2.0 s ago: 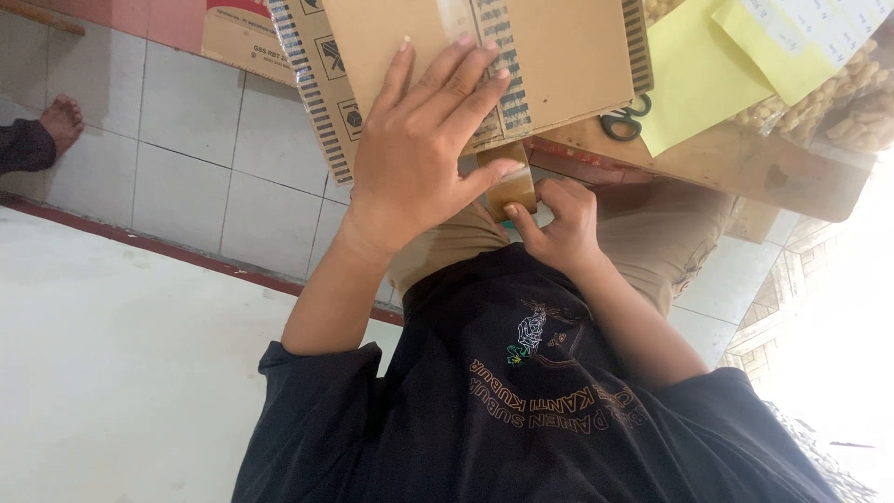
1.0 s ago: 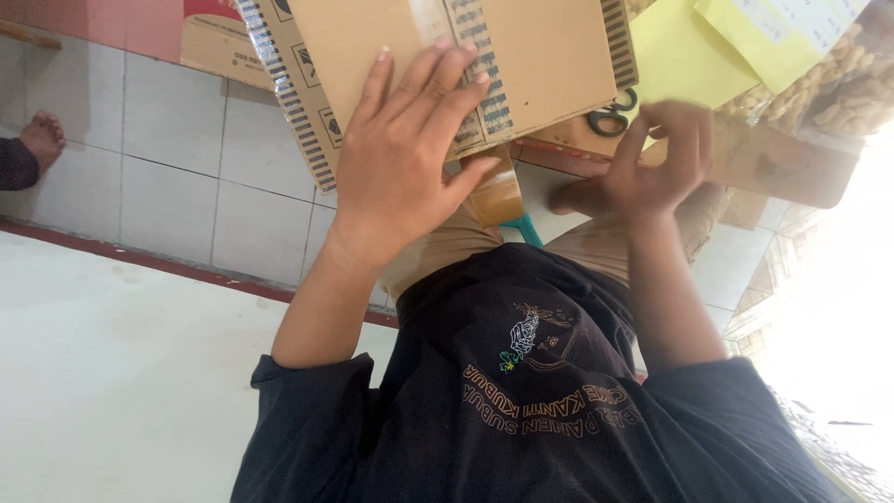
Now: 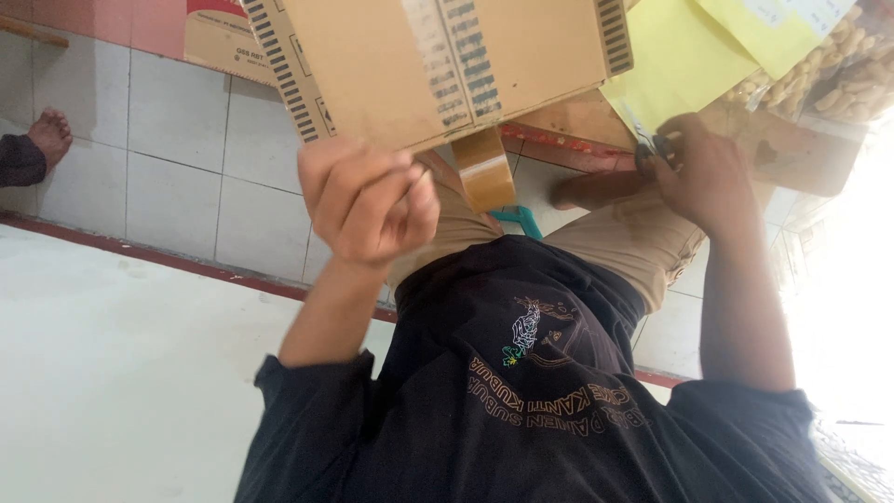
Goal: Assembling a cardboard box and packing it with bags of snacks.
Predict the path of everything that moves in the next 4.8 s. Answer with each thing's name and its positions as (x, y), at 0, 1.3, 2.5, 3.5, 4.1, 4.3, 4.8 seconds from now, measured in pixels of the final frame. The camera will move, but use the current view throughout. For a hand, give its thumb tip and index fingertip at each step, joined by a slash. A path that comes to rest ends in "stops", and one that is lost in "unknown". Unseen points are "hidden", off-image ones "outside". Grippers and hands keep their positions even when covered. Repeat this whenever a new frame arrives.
roll of brown packing tape: (486, 182) (463, 180) (474, 185) (472, 183) (476, 186) (475, 186) (473, 192)
black-handled scissors: (651, 151) (548, 131) (528, 148) (545, 165) (503, 157) (490, 162) (564, 199)
left hand: (419, 180)/(413, 176) (477, 178)/(445, 145) (469, 165)/(470, 148) (463, 162)/(468, 151) (466, 162)/(472, 148) (468, 164)/(472, 151) (470, 174)/(473, 165)
right hand: (651, 162)/(660, 139) (574, 160)/(560, 115) (537, 181)/(564, 160) (577, 193)/(577, 172) (518, 182)/(516, 147) (500, 184)/(542, 163) (592, 218)/(567, 174)

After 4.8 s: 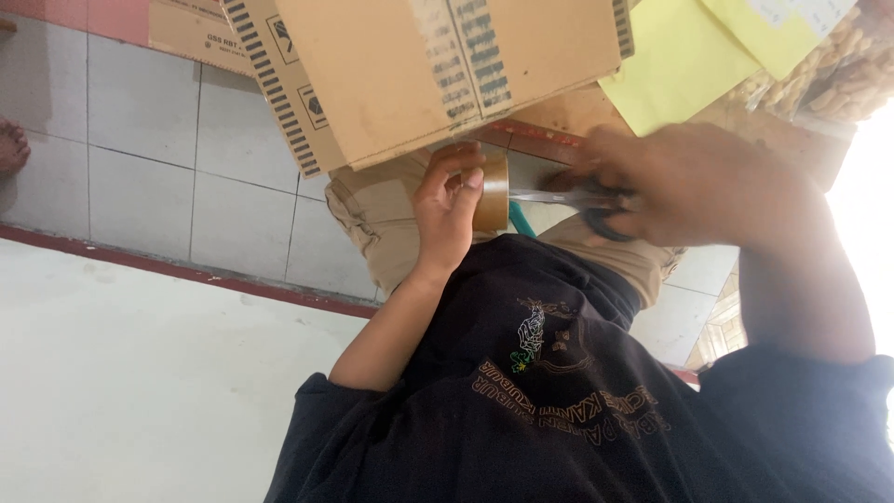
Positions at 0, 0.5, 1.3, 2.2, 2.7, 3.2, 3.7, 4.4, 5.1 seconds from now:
brown cardboard box: (426, 63) (426, 63) (426, 63) (428, 61) (424, 62) (419, 50) (412, 40) (415, 44) outside
roll of brown packing tape: (483, 193) (509, 206) (531, 204) (490, 214) (481, 214) (485, 218) (486, 223) (487, 241) (498, 240)
black-handled scissors: (584, 201) (731, 145) (749, 142) (759, 126) stops
left hand: (478, 173)/(482, 164) (504, 188)/(512, 181) (527, 183)/(535, 178) (487, 194)/(490, 189) (475, 196)/(480, 189) (479, 199)/(484, 190) (485, 199)/(489, 195) (485, 213)/(470, 226) (497, 218)/(503, 211)
right hand: (612, 220)/(585, 174) (729, 161)/(736, 145) (753, 151)/(755, 139) (447, 145)/(497, 87) (442, 187)/(504, 89) (445, 140)/(500, 99) (432, 141)/(437, 90) (343, 120)/(353, 127) outside

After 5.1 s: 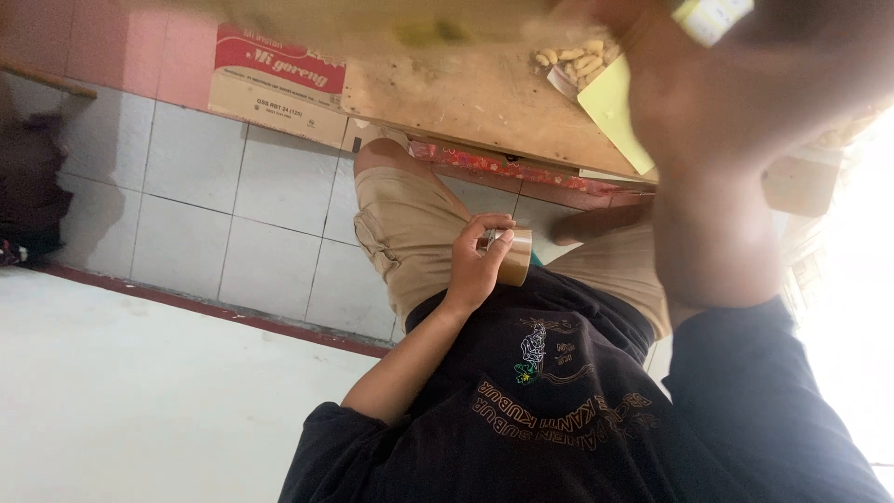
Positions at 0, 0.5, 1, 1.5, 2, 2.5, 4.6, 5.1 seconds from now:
brown cardboard box: (419, 17) (384, 35) (467, 14) outside (462, 39) (472, 39) hidden hidden
roll of brown packing tape: (508, 256) (468, 277) (456, 250) (423, 248) (312, 256) (425, 61) outside outside
left hand: (507, 235)/(512, 229) (461, 248)/(470, 241) (438, 231)/(448, 218) (390, 239)/(402, 220) (222, 285)/(232, 234) outside outside outside
right hand: (578, 16)/outside (573, 53)/(596, 47) (580, 152)/(586, 152) (499, 20)/outside (510, 181)/(522, 176) (470, 154)/(506, 109) unknown

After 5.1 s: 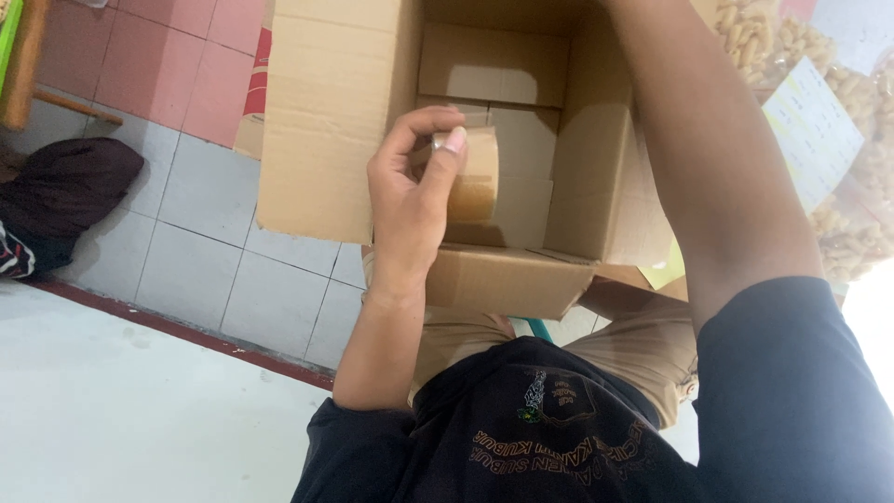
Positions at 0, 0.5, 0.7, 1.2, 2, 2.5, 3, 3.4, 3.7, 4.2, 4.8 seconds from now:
brown cardboard box: hidden hidden (480, 127) (455, 108) (462, 92) stops
roll of brown packing tape: (465, 175) (455, 163) (456, 125) (453, 99) (738, 397) (785, 402) (788, 392) (806, 349) (773, 340) (768, 318) (825, 317)
left hand: (459, 135)/(461, 122) (434, 120)/(438, 104) (427, 82)/(433, 73) (417, 46)/(426, 38) (724, 358)/(742, 335) (820, 391)/(825, 380) (794, 435)/(819, 348) (851, 356)/(818, 307) (820, 346)/(773, 289) (835, 335)/(774, 294) outside/(841, 316)

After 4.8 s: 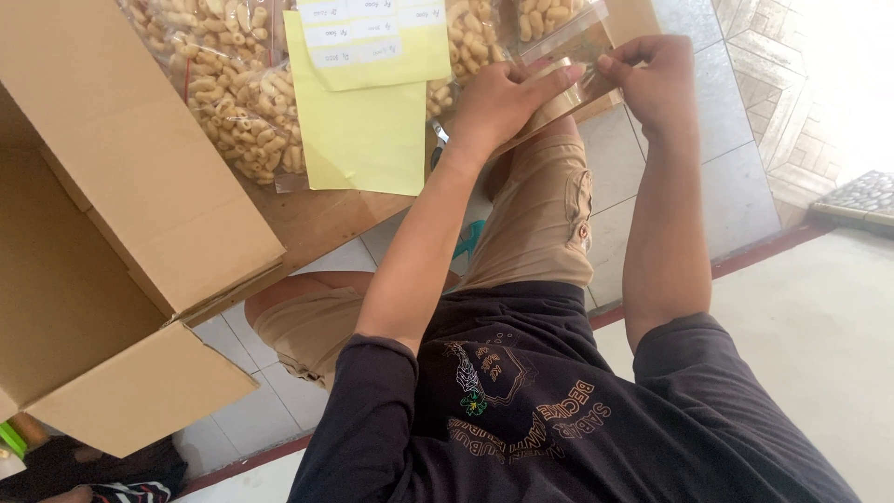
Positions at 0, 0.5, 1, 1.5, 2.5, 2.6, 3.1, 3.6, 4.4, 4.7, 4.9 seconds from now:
roll of brown packing tape: (548, 95) (566, 79) (578, 75) (586, 75) (556, 83) (554, 84) (554, 100) stops
blank yellow backing sheet: (363, 123) (363, 123) (363, 123) (363, 123) (363, 123) (363, 123) (344, 153) (352, 172) (355, 172) (333, 169) (328, 174)
sheet of white labels: (374, 36) (374, 36) (374, 36) (374, 36) (374, 36) (374, 36) (315, 74) (302, 98) (309, 164) (283, 187) (276, 193)
left hand: (581, 71)/(557, 82) (609, 40)/(548, 73) (584, 54)/(563, 81) (595, 50)/(575, 67) (497, 77)/(475, 44) (470, 78)/(438, 25) (420, 143)/(377, 96) (430, 260)/(410, 234) (430, 259)/(407, 222) (440, 251)/(419, 211) (440, 243)/(421, 206)
right hand: (600, 61)/(602, 74) (619, 54)/(613, 63) (603, 52)/(623, 50) (619, 54)/(607, 57) (618, 52)/(601, 58) (612, 48)/(594, 63) (541, 78)/(529, 70) (385, 128)/(380, 86) (396, 191)/(404, 146) (372, 179)/(384, 131) (363, 173)/(363, 133)

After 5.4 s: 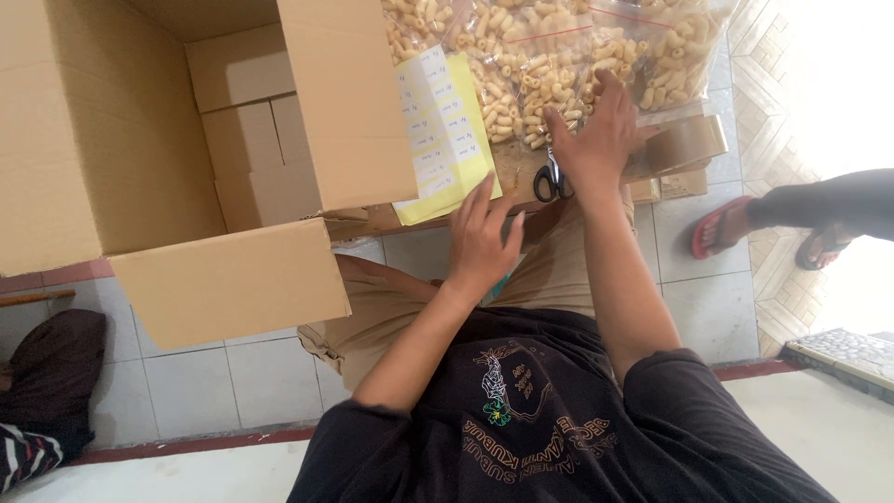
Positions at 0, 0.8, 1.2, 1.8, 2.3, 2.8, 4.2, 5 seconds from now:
blank yellow backing sheet: (447, 151) (430, 164) stops
zip bag of macaroni snacks: (492, 101) (495, 93) (511, 111) (525, 151) (531, 179) (519, 187) (532, 200) (558, 194)
left hand: (518, 215)/(515, 193) (479, 143)/(477, 133) (502, 136)/(499, 101) (515, 172)/(506, 132) (502, 171)/(495, 131) (482, 166)/(496, 167) (498, 185)/(511, 187) (561, 221)/(550, 204)
right hand: (546, 109)/(594, 76) (516, 103)/(522, 106) (533, 165)/(541, 169) (539, 154)/(535, 139) (525, 165)/(534, 141) (537, 140)/(534, 150) (568, 159)/(569, 161) (614, 136)/(611, 150)

